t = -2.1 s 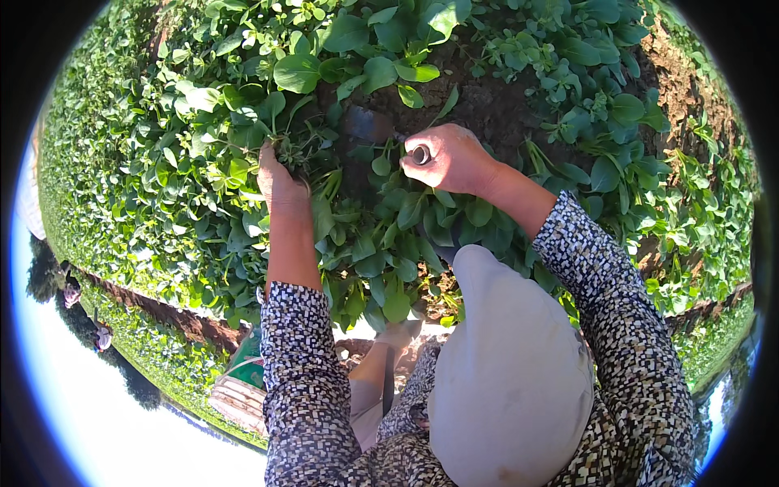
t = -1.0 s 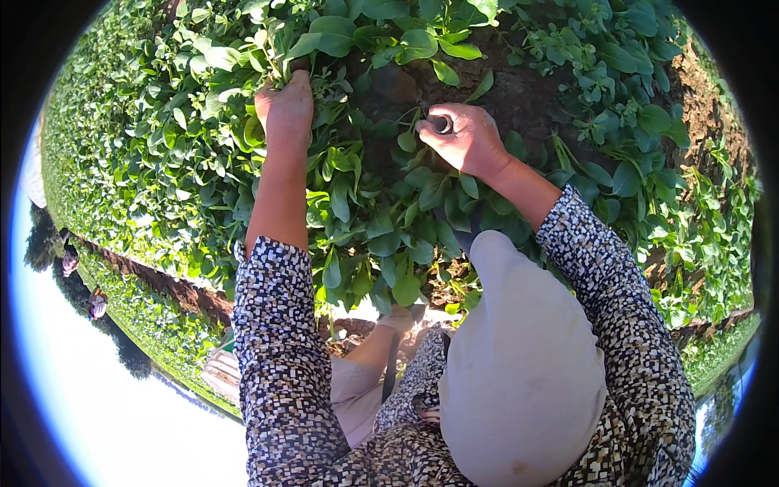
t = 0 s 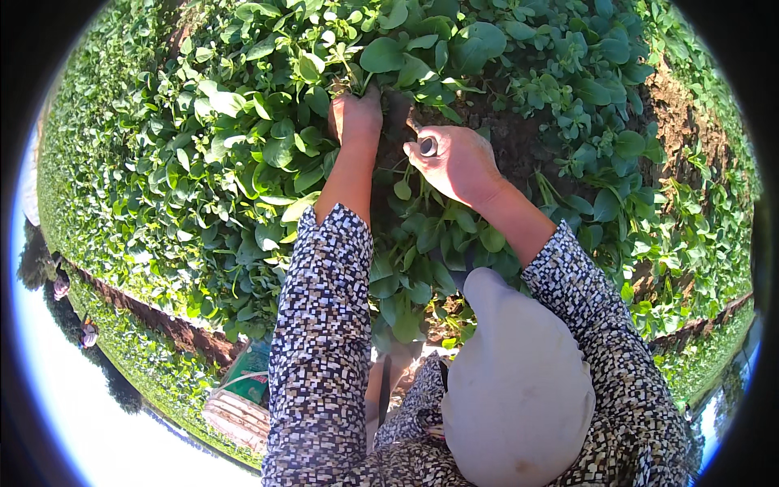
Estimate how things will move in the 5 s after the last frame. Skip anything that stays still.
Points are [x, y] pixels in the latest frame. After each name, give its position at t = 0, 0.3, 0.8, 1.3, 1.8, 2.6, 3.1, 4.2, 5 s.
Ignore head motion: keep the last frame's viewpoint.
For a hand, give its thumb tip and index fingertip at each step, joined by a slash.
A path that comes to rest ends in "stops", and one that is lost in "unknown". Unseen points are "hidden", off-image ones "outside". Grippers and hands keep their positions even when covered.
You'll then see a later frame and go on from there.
metal hand trowel: [407, 122] [406, 116] [434, 158] [430, 161] [418, 124] [423, 139] [430, 157] hidden hidden
bunch of leafy green weeds: [348, 80] [346, 63] [345, 126] [349, 86] [329, 90] [307, 133] [354, 101] [160, 436] hidden
left hand: [376, 83]/[359, 101] [374, 74]/[352, 85] [357, 122]/[364, 118] [375, 105]/[358, 89] [340, 101]/[336, 100] [289, 118]/[295, 116] [355, 127]/[340, 125] [174, 430]/[160, 419] [203, 389]/[189, 377]
right hand: [409, 147]/[426, 150] [408, 146]/[426, 149] [443, 196]/[455, 196] [439, 200]/[452, 202] [426, 164]/[443, 168] [431, 185]/[448, 185] [438, 197]/[451, 198] [538, 203]/[548, 213] [544, 260]/[549, 270]

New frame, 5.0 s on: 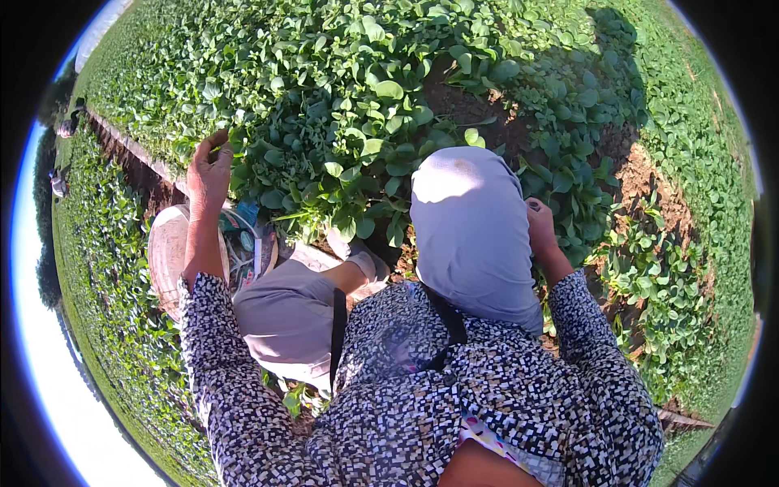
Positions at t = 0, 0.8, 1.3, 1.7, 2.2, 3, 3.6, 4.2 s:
metal hand trowel: hidden [469, 135] [460, 125] [448, 127] [441, 130] [464, 129] [453, 133] [466, 150]
left hand: [228, 143]/[224, 132] [445, 184]/[448, 170] [432, 118]/[424, 119] [414, 122]/[408, 113] [411, 112]/[406, 110] [336, 117]/[343, 122] [412, 191]/[409, 183] [419, 155]/[422, 141]
right hand: [517, 201]/[520, 213] [473, 154]/[487, 162] [460, 142]/[473, 147] [450, 145]/[460, 152] [444, 152]/[448, 156] [470, 145]/[483, 154] [468, 122]/[479, 133] [479, 167]/[491, 170]

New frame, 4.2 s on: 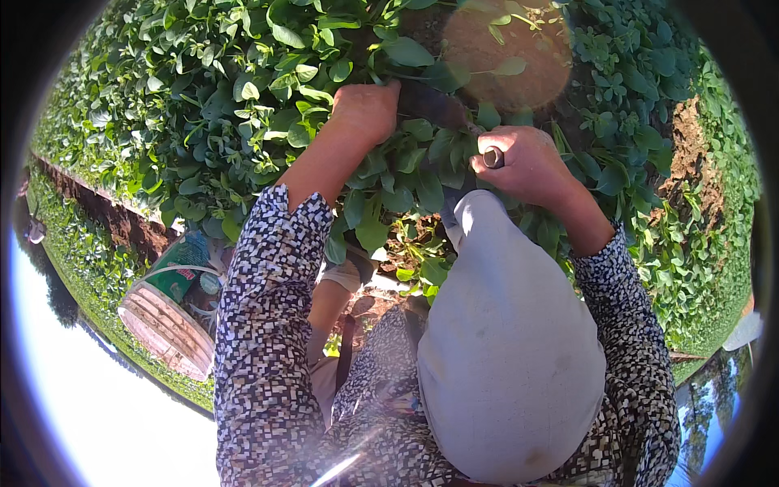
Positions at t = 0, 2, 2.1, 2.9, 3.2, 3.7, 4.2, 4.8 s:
metal hand trowel: [463, 123] [442, 132] [444, 136] [436, 128] [433, 133] [434, 149] stops
left hand: [386, 114]/[388, 86] [358, 117]/[358, 101] [362, 122]/[360, 106] [339, 163]/[340, 157] [350, 144]/[342, 137] [356, 149]/[355, 133] [338, 147]/[338, 135] [347, 104]/[326, 110]
right hand: [484, 157]/[504, 162] [449, 170]/[456, 169] [450, 172]/[458, 172] [462, 150]/[475, 144] [458, 152]/[469, 147] [447, 169]/[456, 166] [451, 181]/[469, 180] [452, 187]/[458, 183]

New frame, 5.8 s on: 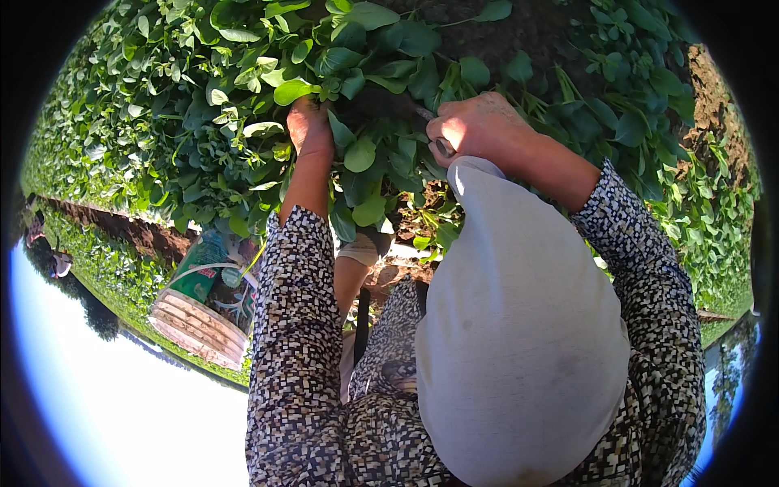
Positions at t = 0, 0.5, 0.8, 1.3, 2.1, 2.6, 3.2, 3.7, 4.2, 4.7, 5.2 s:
metal hand trowel: [417, 111] [395, 116] [416, 122] [447, 92] outside [195, 355] [175, 327] [192, 326] [234, 338] [324, 333] [346, 169]
white plastic bucket with green label: [206, 300] [206, 300] [206, 300] [206, 300] [203, 313] [202, 313] [216, 327] [168, 312] [163, 301] stops
left hand: [329, 97]/[318, 92] [329, 97]/[319, 95] [317, 117]/[309, 105] [222, 183]/[219, 177] [212, 321]/[203, 332] [218, 322]/[225, 290] [257, 313]/[254, 298] [190, 294]/[192, 279] [180, 231]/[174, 226] [229, 158]/[234, 138] [322, 148]/[321, 134]
right hand: [444, 148]/[452, 143] [405, 144]/[413, 142] [435, 157]/[441, 154] [488, 140]/[506, 138] outside/[510, 486] [203, 358]/[224, 356] [182, 327]/[200, 330] [214, 342]/[240, 345] [289, 381]/[336, 394] [388, 387]/[430, 396] [385, 197]/[397, 180]

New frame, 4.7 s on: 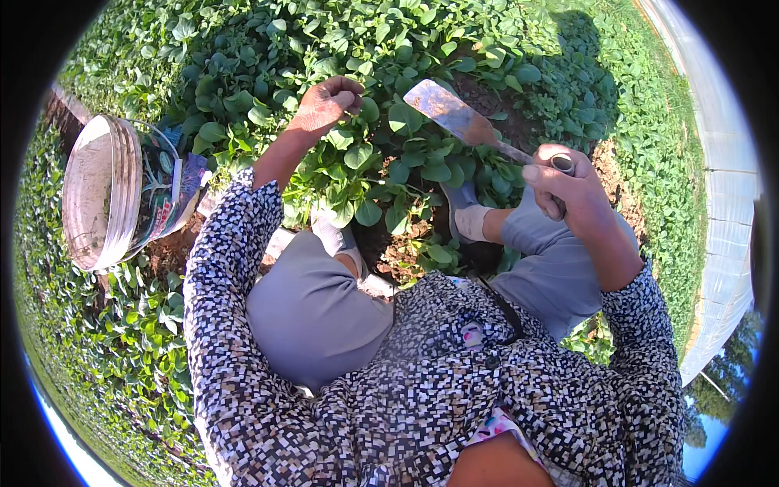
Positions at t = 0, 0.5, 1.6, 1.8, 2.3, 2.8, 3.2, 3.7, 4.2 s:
metal hand trowel: [487, 136] [421, 146] [440, 128] [431, 129] [427, 135] [423, 133] [437, 146] [422, 140] [431, 146]
left hand: [349, 96]/[359, 90] [357, 162]/[359, 154] [368, 141]/[377, 125] [370, 135]/[378, 125] [366, 120]/[367, 110] [370, 126]/[358, 111] [368, 139]/[359, 122] [365, 139]/[365, 112] [356, 145]/[354, 124]
right hand: [526, 168]/[544, 180] [443, 167]/[451, 162] [449, 145]/[457, 148] [437, 145]/[449, 148] [441, 149]/[449, 152] [438, 146]/[442, 148] [444, 157]/[450, 161] [438, 154]/[440, 156] [445, 160]/[450, 161]

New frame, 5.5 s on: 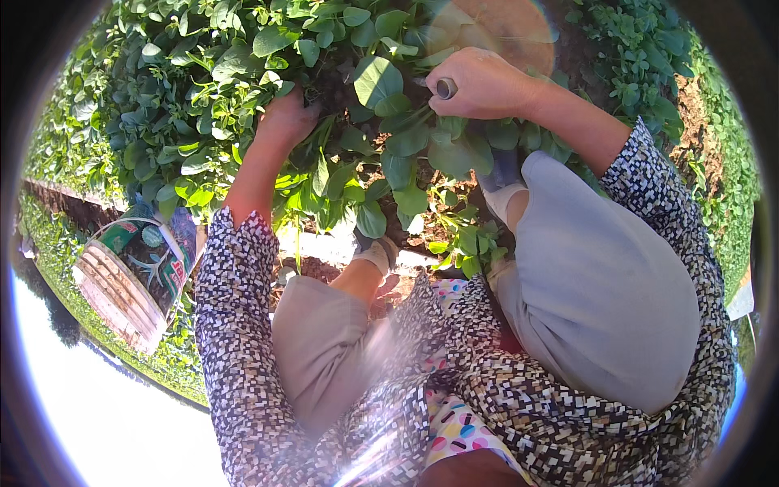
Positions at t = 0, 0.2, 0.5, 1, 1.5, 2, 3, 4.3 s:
metal hand trowel: [420, 82] [398, 93] [395, 93] [384, 96] [366, 62] [361, 84] [351, 75] [352, 86]
handful of thin-stemmed weeds: hidden hidden hidden [312, 108] [212, 124] [166, 137] [292, 123] [231, 132]
left hand: [321, 100]/[304, 82] [341, 109]/[315, 89] [315, 106]/[302, 91] [309, 118]/[313, 91] [204, 114]/[217, 109] [168, 123]/[180, 112] [305, 131]/[303, 118] [244, 125]/[251, 114]
right hand: [440, 100]/[452, 96] [417, 110]/[426, 108] [416, 110]/[424, 108] [414, 113]/[416, 108] [399, 89]/[403, 86] [398, 94]/[404, 91] [387, 80]/[401, 68] [378, 100]/[396, 96]

